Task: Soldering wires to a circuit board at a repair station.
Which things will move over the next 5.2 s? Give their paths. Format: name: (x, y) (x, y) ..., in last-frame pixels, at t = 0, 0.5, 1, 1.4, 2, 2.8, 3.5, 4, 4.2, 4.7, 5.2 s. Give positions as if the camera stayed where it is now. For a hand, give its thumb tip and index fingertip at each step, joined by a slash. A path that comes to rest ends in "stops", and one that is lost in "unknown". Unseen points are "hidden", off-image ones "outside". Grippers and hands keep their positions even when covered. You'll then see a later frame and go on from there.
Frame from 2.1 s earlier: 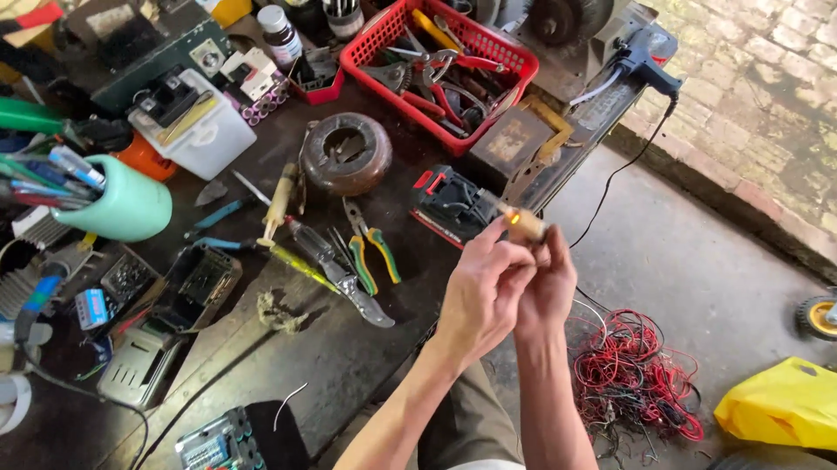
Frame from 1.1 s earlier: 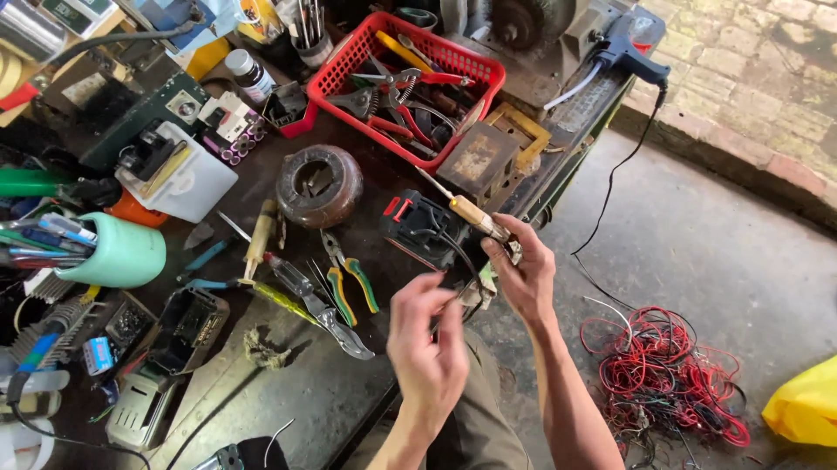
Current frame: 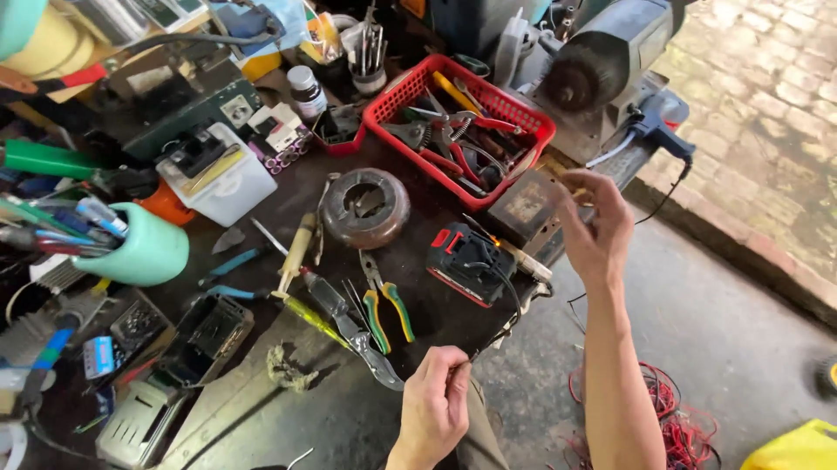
grey wire stripper with red handles: (418, 141) (418, 141) (418, 141) (418, 141) (418, 141) (418, 141) (418, 141) (418, 141) (418, 141) (471, 255) (541, 404)
red-handled cutting snips: (458, 127) (458, 127) (458, 127) (449, 128) (527, 100) (500, 454) (526, 467) (586, 196) (531, 125) (545, 142) hidden
short thin piece of wire: hidden hidden hidden hidden hidden (491, 453) (519, 459) hidden hidden hidden (397, 469)
left hand: (460, 366)/(466, 367) (477, 353)/(480, 354) (479, 345)/(476, 345) (463, 346)/(466, 352) (448, 354)/(459, 353) (492, 458)/(495, 447) (510, 461)/(517, 457) (451, 445)/(452, 445) (442, 437)/(444, 430) (402, 434)/(406, 433) outside
right hand: (553, 192)/(563, 177) (570, 191)/(575, 178) (477, 120)/(473, 124) (435, 159)/(448, 116) (483, 98)/(500, 126) (495, 464)/(482, 419) (510, 457)/(500, 442) (578, 213)/(591, 181) (488, 148)/(499, 102) (437, 164)/(439, 106) (529, 421)/(510, 401)

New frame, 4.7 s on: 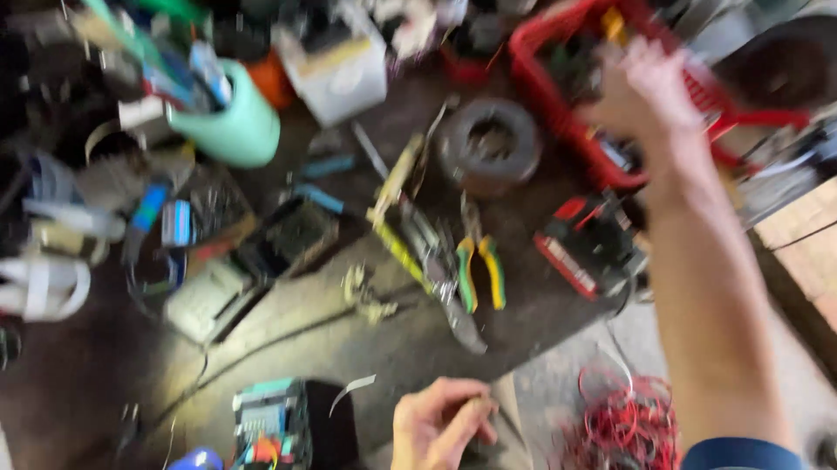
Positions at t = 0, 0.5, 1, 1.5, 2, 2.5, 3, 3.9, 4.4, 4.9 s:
grey wire stripper with red handles: (593, 238) (623, 410) outside outside outside outside (535, 453) (503, 273) stops
short thin piece of wire: hidden (472, 432) outside outside outside outside outside outside outside outside
left hand: (486, 401)/(490, 401) (470, 440)/(474, 435) outside outside outside outside outside outside outside outside
right hand: (574, 117)/(604, 46) (600, 422)/(583, 396) outside outside outside outside outside/(509, 459) (454, 396)/(461, 384) outside outside

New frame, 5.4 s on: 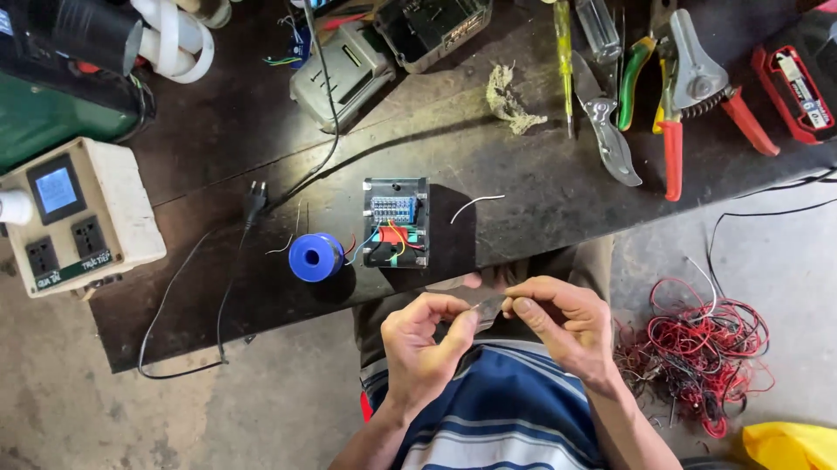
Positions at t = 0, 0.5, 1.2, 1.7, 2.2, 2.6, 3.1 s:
soldering iron with yellowish handle: hidden hidden hidden hidden (521, 267) (494, 271) (462, 256)
short thin piece of wire: (481, 304) (476, 307) (399, 287) (332, 271) (314, 247) (306, 235) (341, 236)
left hand: (471, 314)/(471, 316) (473, 314)/(477, 322) (462, 324)/(467, 318) (337, 328)/(334, 290) (308, 261)/(307, 254) (304, 244)/(296, 235) (337, 247)/(338, 245)
right hand: (517, 303)/(506, 297) (774, 220)/(770, 214) outside unknown

